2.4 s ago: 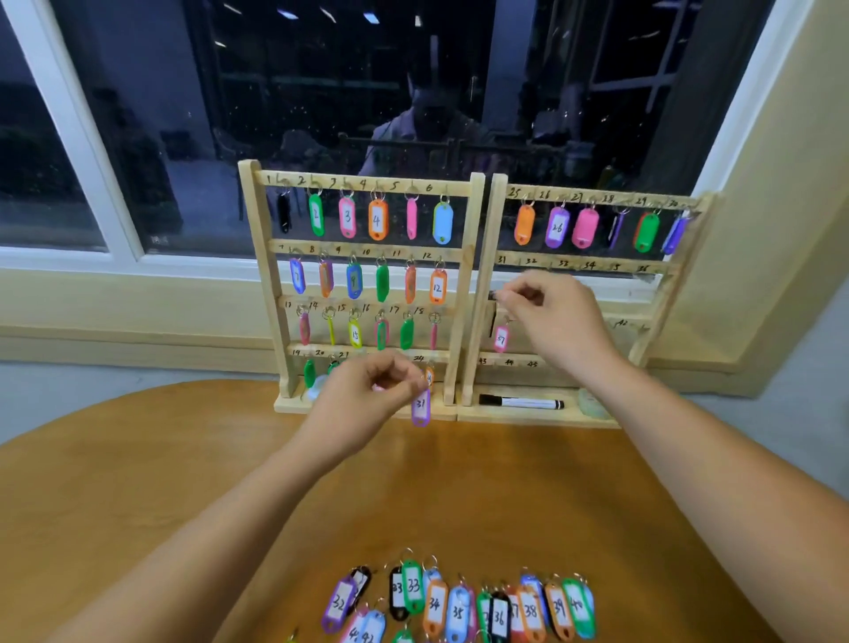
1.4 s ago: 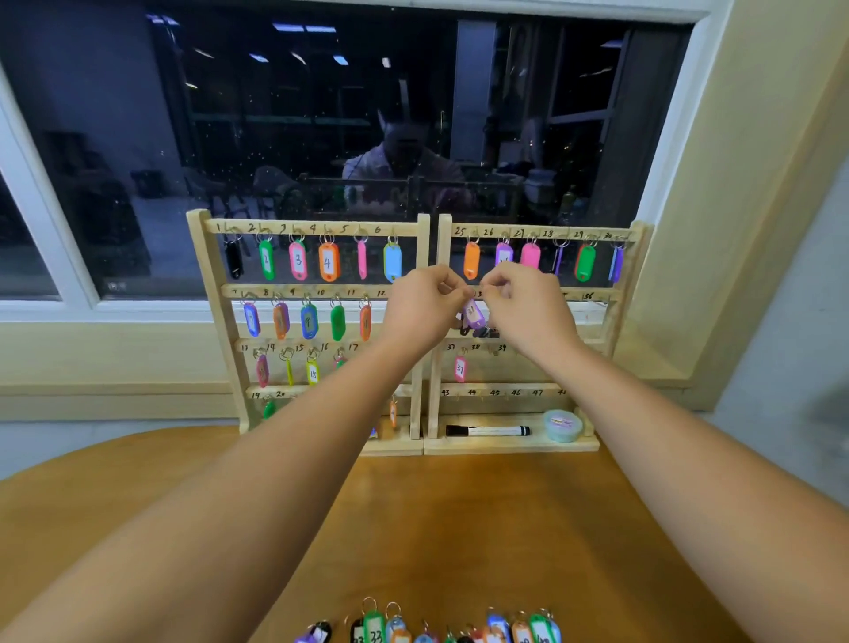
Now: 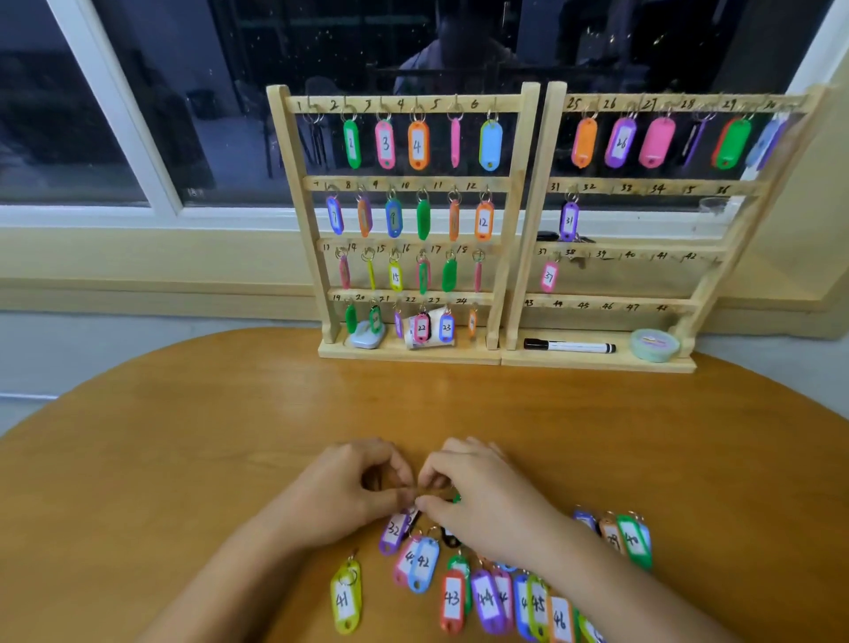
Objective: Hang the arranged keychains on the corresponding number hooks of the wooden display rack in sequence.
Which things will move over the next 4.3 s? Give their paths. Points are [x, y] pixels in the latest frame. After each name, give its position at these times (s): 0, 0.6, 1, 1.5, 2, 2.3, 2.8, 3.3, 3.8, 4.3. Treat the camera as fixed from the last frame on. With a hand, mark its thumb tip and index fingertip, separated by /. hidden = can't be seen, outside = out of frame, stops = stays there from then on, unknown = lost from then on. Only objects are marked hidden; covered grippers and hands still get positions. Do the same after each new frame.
purple key tag 32: [394, 532] [390, 513] [441, 459] [541, 321] [607, 218] [607, 213] [598, 221] stops
black key tag 32: [410, 520] [413, 503] [496, 400] [611, 232] [612, 210] [623, 210] [594, 220] [594, 220] [594, 220] hidden
left hand: [412, 496]/[409, 485] [402, 485]/[394, 486] [438, 429]/[435, 434] [533, 290]/[530, 299] [601, 177]/[591, 196] [616, 163]/[607, 177] [586, 197]/[589, 200] [457, 420]/[456, 420] [448, 486]/[439, 486] [449, 493]/[442, 492]
right hand: [412, 491]/[420, 485] [421, 469]/[431, 480] [509, 374]/[511, 383] [627, 203]/[621, 213] [633, 182]/[620, 197] [645, 180]/[628, 197] [613, 259]/[604, 255] [494, 451]/[492, 458] [456, 486]/[466, 483] [452, 478]/[466, 490]

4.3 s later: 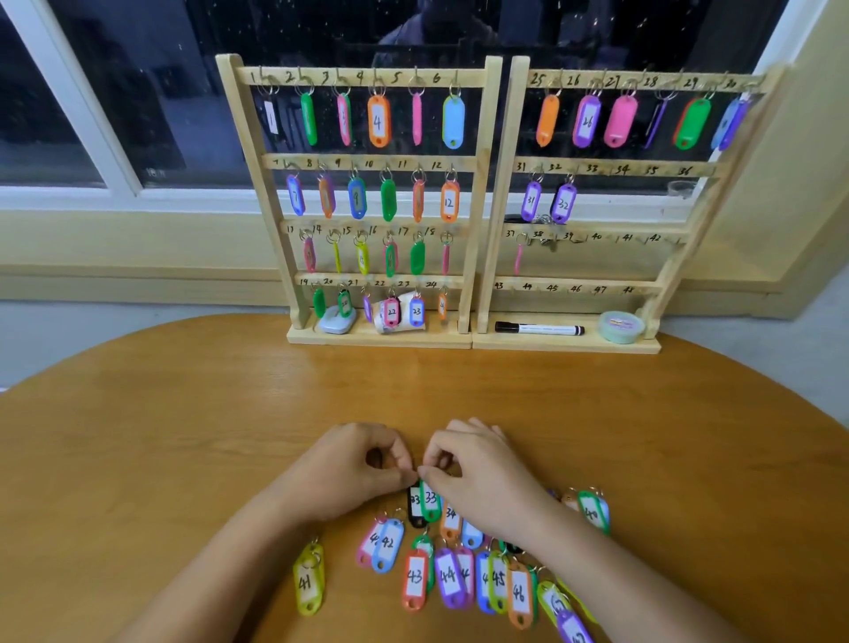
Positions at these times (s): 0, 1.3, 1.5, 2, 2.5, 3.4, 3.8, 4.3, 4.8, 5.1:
black key tag 33: [415, 504] [568, 247] [590, 216] [595, 203] stops
green key tag 33: [431, 501] [602, 198] [593, 208] [587, 202] stops
light blue key tag 34: [449, 488] [449, 488] [449, 488] [449, 488] [449, 488] [445, 497] [442, 492] [463, 385] [565, 275] [602, 231]
orange key tag 34: [451, 521] [451, 521] [451, 521] [451, 521] [451, 521] [450, 519] [453, 507] [535, 352] [641, 208] [634, 200]
left hand: [415, 475]/[408, 474] [578, 215]/[572, 220] [602, 175]/[597, 182] [609, 156]/[600, 161] [540, 252]/[543, 252] [449, 474]/[451, 463] [447, 464]/[440, 463] [468, 361]/[463, 366] [573, 240]/[563, 247] [618, 191]/[609, 197]
right hand: [418, 460]/[431, 471] [631, 166]/[618, 175] [628, 172]/[611, 179] [626, 249]/[615, 246] [530, 351]/[524, 351] [445, 490]/[463, 481] [450, 476]/[460, 480] [550, 331]/[553, 339] [659, 175]/[659, 181] [661, 165]/[654, 174]

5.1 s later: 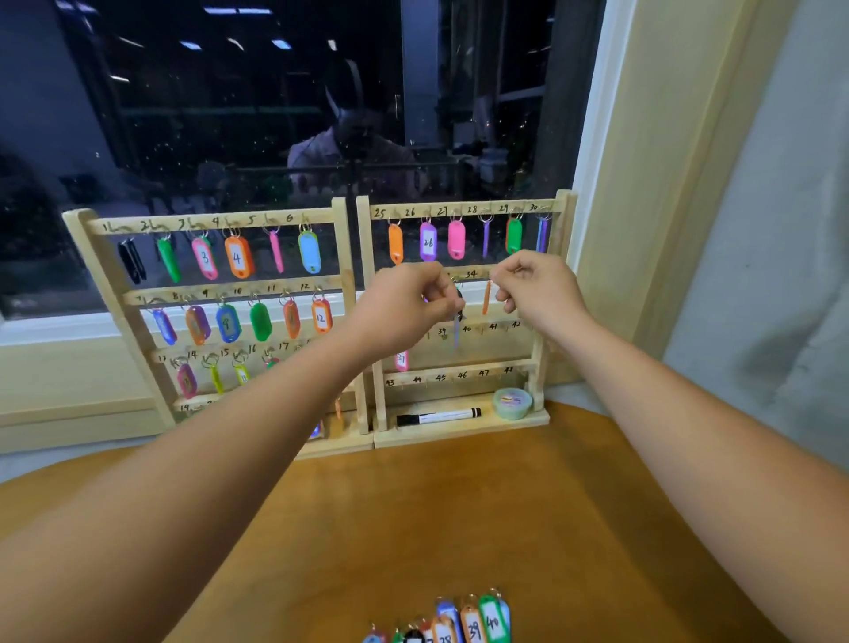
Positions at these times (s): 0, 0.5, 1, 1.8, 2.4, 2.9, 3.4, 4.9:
light blue key tag 34: [456, 331] [490, 298] [483, 300] stops
light blue key tag 35: outside outside outside outside outside [361, 626] [368, 611] [458, 365]
pink key tag 35: outside outside outside outside outside outside [387, 584] [512, 304]
left hand: [459, 299]/[453, 305] [489, 259]/[483, 263] [480, 269]/[481, 268] [355, 549]/[351, 549] [356, 597]/[354, 593] [360, 594]/[361, 588] [369, 593]/[368, 580] [463, 340]/[453, 341]
right hand: [497, 271]/[492, 279] [507, 308]/[500, 302] [485, 389]/[476, 385] [372, 585]/[376, 581] outside/[380, 615] [366, 601]/[376, 605] [378, 554]/[380, 555] [520, 280]/[521, 274]

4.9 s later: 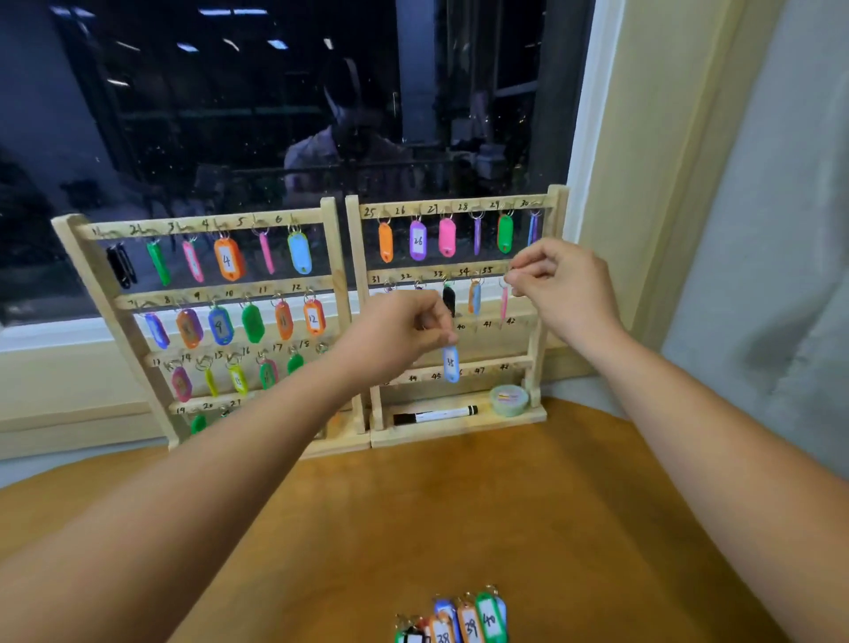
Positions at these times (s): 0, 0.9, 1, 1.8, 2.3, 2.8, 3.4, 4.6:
light blue key tag 35: [451, 363] [501, 288] [503, 284] [501, 296] stops
green key tag 36: outside outside outside outside outside outside outside [419, 437]
red key tag 37: outside outside outside outside outside hidden hidden [497, 401]
left hand: [455, 338]/[445, 339] [506, 257]/[494, 259] [508, 256]/[497, 256] [486, 300]/[480, 297] [397, 527]/[395, 517] [390, 629]/[400, 601] [403, 622]/[397, 606] [411, 402]/[404, 410]
right hand: [512, 277]/[513, 271] [524, 258]/[520, 251] [525, 257]/[516, 254] [502, 380]/[494, 370] [439, 553]/[432, 549] [402, 630]/[408, 605] [396, 607]/[412, 610] [500, 371]/[492, 371]

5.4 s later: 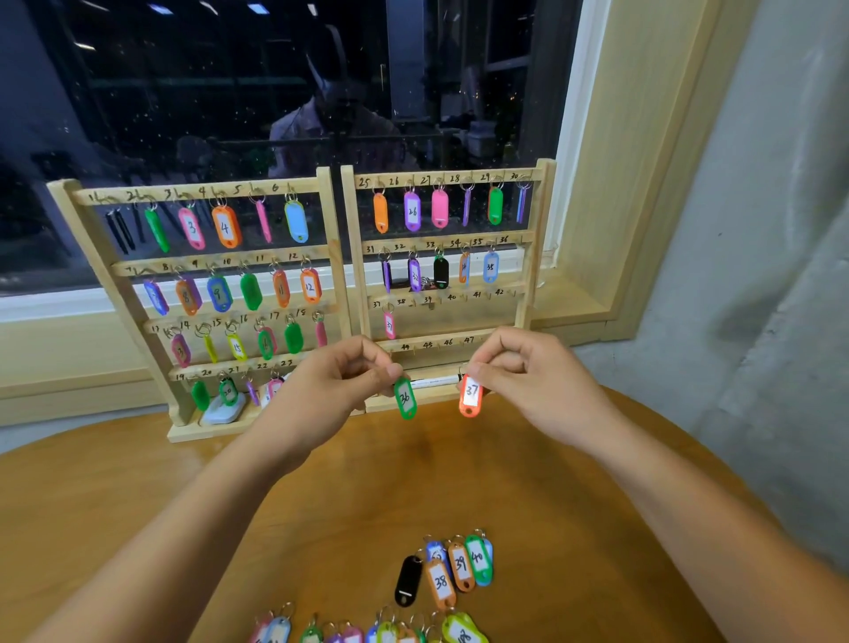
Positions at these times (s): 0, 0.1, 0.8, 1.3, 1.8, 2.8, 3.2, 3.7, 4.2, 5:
green key tag 36: [405, 396] [404, 398] [398, 427] [390, 435] [380, 435] [371, 430] [386, 406] [461, 326] [510, 263] [518, 261]
black key tag 36: [409, 581] [409, 581] [409, 581] [403, 583] [390, 573] [372, 558] [444, 457] [537, 271] [528, 261] hidden
red key tag 37: [471, 394] [469, 395] [461, 503] hidden hidden [458, 496] stops
left hand: [394, 367]/[391, 373] [393, 368]/[390, 375] [391, 393]/[387, 402] [385, 401]/[380, 411] [375, 404]/[369, 412] [362, 398]/[359, 405] [386, 371]/[381, 379] [468, 296]/[457, 302] [512, 229]/[506, 237] [506, 221]/[512, 222]
right hand: [473, 365]/[479, 373] [471, 367]/[475, 375] [441, 486]/[438, 480] [403, 579]/[394, 561] [412, 536]/[398, 546] [382, 553]/[366, 554] [427, 443]/[426, 439] [530, 257]/[532, 250] [530, 244]/[522, 240] [528, 331]/[527, 314]

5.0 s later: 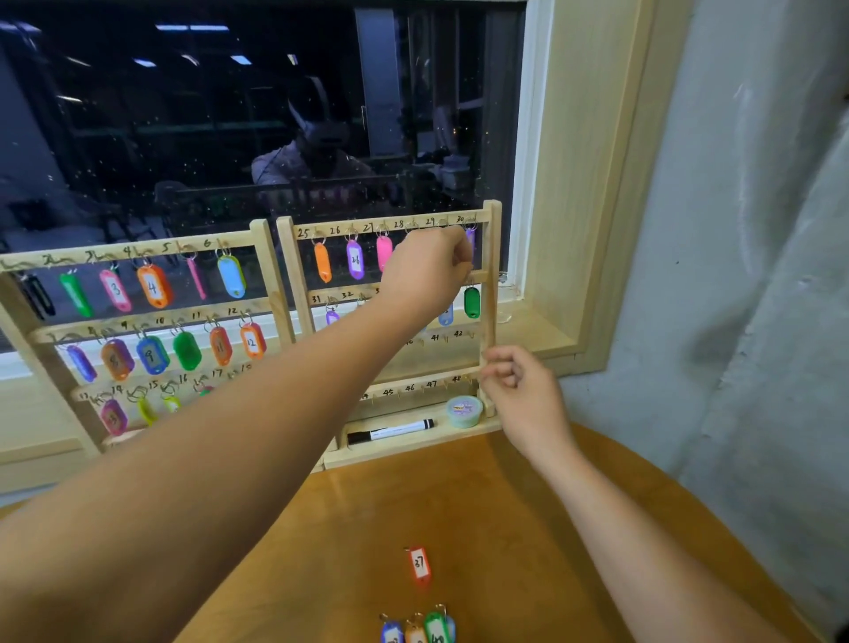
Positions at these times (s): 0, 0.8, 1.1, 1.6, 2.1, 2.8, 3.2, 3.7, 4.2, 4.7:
red key tag 37: [419, 565] [419, 565] [414, 568] [356, 419] [348, 377] stops
orange key tag 38: outside outside outside outside outside outside outside outside [375, 616] [375, 457]
dark blue key tag 38: [391, 632] [391, 632] [391, 632] [391, 632] [391, 632] [391, 632] [396, 638] [403, 639] [378, 603] [352, 564]
left hand: [455, 264]/[461, 264] [419, 545]/[412, 524] [409, 548]/[413, 549] [348, 399]/[346, 408] [345, 346]/[340, 353] [381, 611]/[377, 587] outside/[397, 620] [369, 615]/[378, 623] [364, 572]/[365, 579] [338, 541]/[327, 537]
right hand: [485, 375]/[482, 359] [441, 522]/[432, 516] [440, 523]/[432, 519] [442, 524]/[433, 521] [441, 522]/[433, 522] [437, 528]/[427, 529] [438, 535]/[429, 534] [403, 573]/[397, 575] [372, 592]/[371, 587] [378, 434]/[366, 443]

